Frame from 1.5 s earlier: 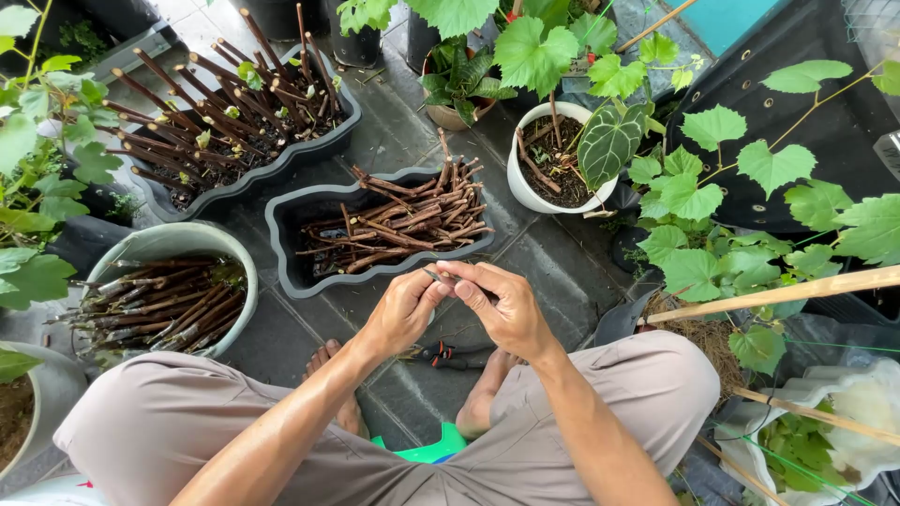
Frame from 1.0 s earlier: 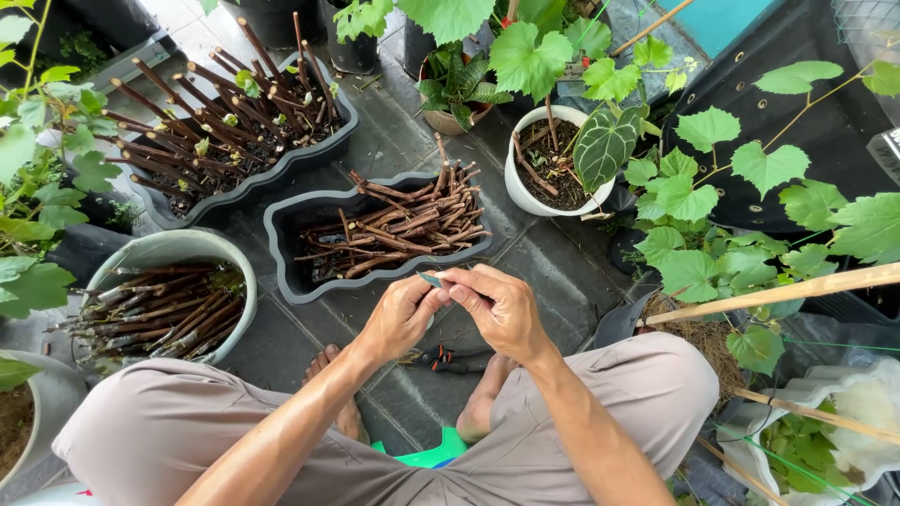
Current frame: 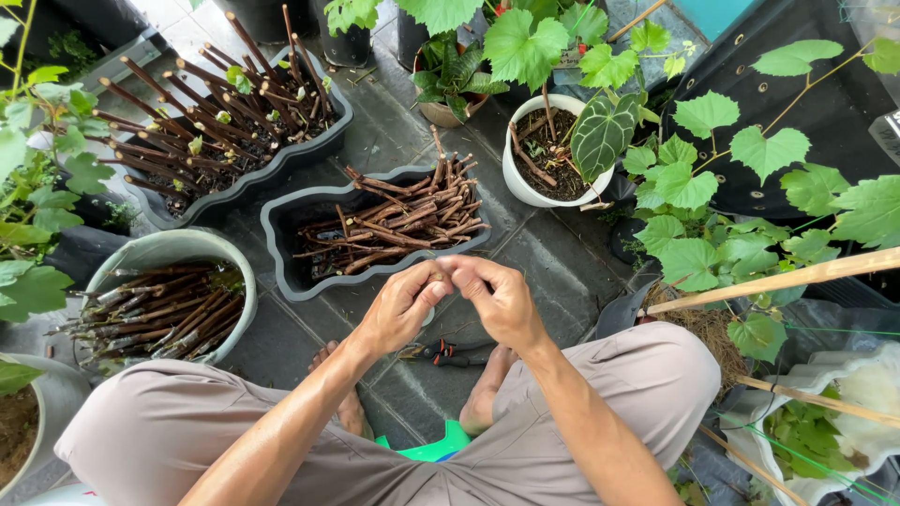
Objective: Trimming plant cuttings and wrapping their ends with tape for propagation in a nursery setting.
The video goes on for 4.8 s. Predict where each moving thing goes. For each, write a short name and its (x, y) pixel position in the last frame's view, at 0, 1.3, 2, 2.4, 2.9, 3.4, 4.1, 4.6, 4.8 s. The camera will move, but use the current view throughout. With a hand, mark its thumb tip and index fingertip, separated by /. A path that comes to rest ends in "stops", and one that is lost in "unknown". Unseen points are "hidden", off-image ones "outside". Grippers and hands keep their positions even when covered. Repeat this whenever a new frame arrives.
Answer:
black-handled grafting knife: hidden (462, 277) (448, 284) stops
left hand: (445, 280)/(444, 292) (441, 283)/(455, 262) (440, 276)/(432, 277) (440, 275)/(432, 279) (440, 285)/(429, 289) (436, 279)/(438, 299) (426, 274)/(443, 264) (429, 275)/(437, 273) (428, 275)/(436, 276)
right hand: (456, 266)/(438, 265) (436, 284)/(440, 275) (455, 275)/(429, 261) (452, 277)/(427, 264) (453, 280)/(429, 267) (455, 278)/(429, 263) (462, 278)/(435, 261) (456, 278)/(431, 263) (454, 279)/(431, 262)

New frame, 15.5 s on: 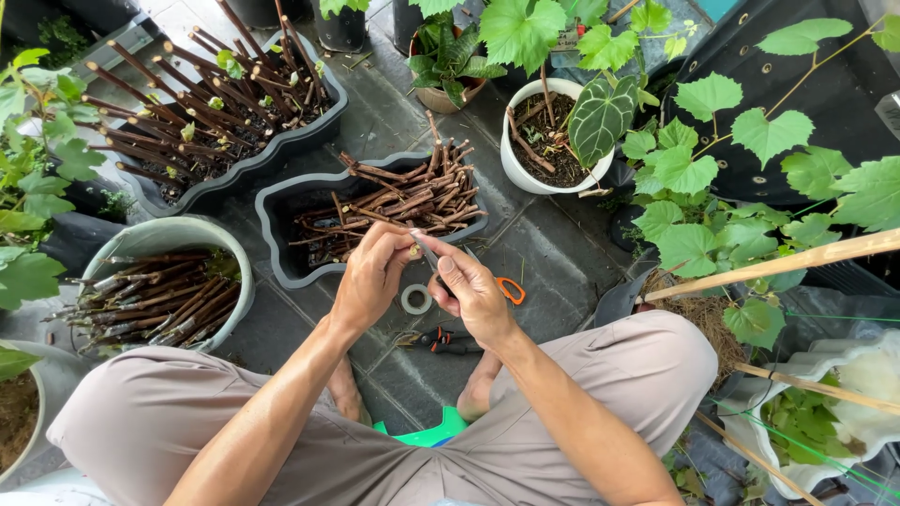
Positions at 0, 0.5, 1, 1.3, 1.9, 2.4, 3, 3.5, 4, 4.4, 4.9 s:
black-handled grafting knife: (436, 271) (429, 263) (429, 263) (431, 266) (491, 237) (451, 297) (455, 307) stops
thick brown vine cutting: (415, 249) (413, 252) (414, 250) (414, 252) (387, 228) (344, 229) (361, 217) (383, 232) (390, 237) (386, 236) (402, 276)
left hand: (417, 249)/(412, 244) (417, 248)/(411, 243) (415, 246)/(412, 240) (415, 247)/(412, 242) (390, 235)/(384, 247) (363, 207)/(354, 226) (378, 195)/(383, 189) (394, 216)/(398, 209) (390, 227)/(404, 215) (387, 226)/(399, 218) (404, 277)/(392, 286)
right hand: (442, 257)/(419, 237) (434, 261)/(415, 240) (436, 259)/(418, 242) (439, 258)/(422, 242) (497, 226)/(483, 209) (448, 306)/(442, 290) (454, 313)/(452, 294) (474, 300)/(498, 273) (489, 289)/(492, 287) (461, 320)/(461, 318) (420, 285)/(418, 282)

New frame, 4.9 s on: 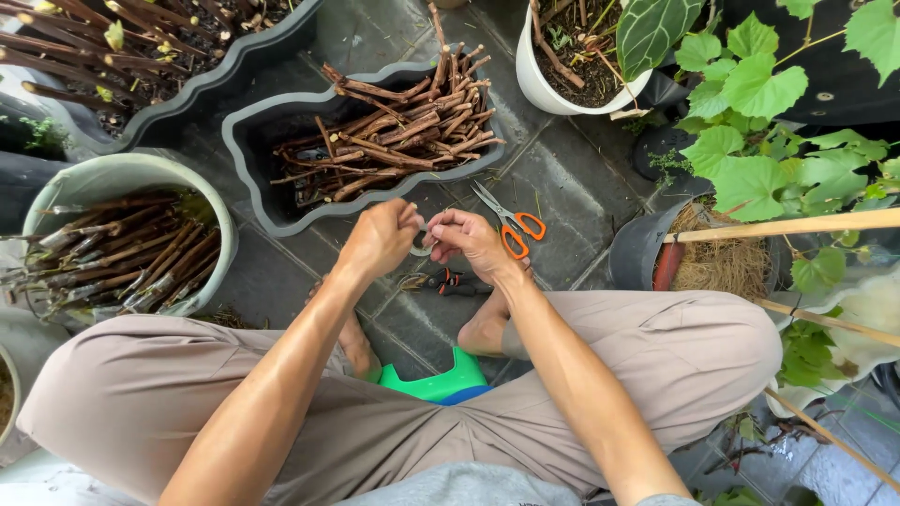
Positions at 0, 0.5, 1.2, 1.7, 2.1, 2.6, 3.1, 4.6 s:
thick brown vine cutting: (412, 222) (392, 233) (395, 231) (390, 223) stops
orange-handled scissors: (508, 219) (508, 219) (505, 218) (481, 239) (452, 274) stops
left hand: (414, 223)/(401, 234) (409, 253)/(409, 255) (415, 248)/(416, 253) (419, 233)/(420, 231) (417, 234)/(418, 230) (419, 243)/(421, 242) (419, 235)/(421, 233) (423, 227)/(418, 221)
right hand: (432, 230)/(428, 226) (447, 267)/(451, 265) (510, 243)/(517, 220) (466, 240)/(474, 232) (446, 284)/(437, 273) (443, 277)/(435, 274) stops

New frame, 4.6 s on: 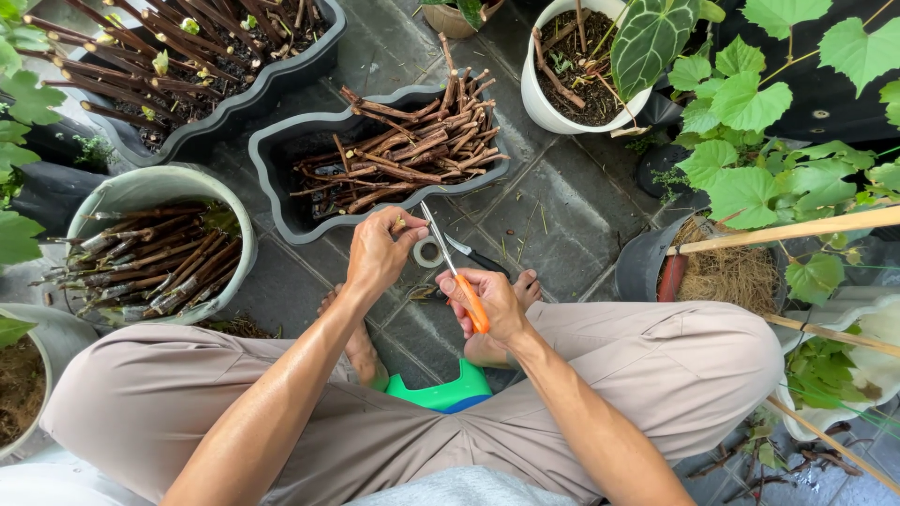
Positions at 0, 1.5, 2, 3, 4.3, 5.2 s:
black-handled grafting knife: (475, 256) (476, 243) (501, 206) (471, 114) (451, 204) (448, 203)
thick brown vine cutting: (397, 228) (387, 232) (434, 293) (446, 279) (429, 279) (426, 279)
orange-handled scissors: (458, 277) (512, 251) (512, 251) (512, 251) (512, 251) hidden
thin green twig: (426, 225) hidden (434, 225) (460, 183) (429, 204) (428, 202)
left hand: (428, 231)/(424, 226) (403, 211)/(409, 180) (440, 242)/(443, 221) (455, 213)/(468, 204) (433, 225)/(432, 218) (436, 230)/(432, 237)
right hand: (443, 282)/(440, 279) (475, 255)/(485, 257) (482, 225)/(477, 228) (455, 151)/(464, 169) (452, 213)/(418, 173) (450, 217)/(419, 173)

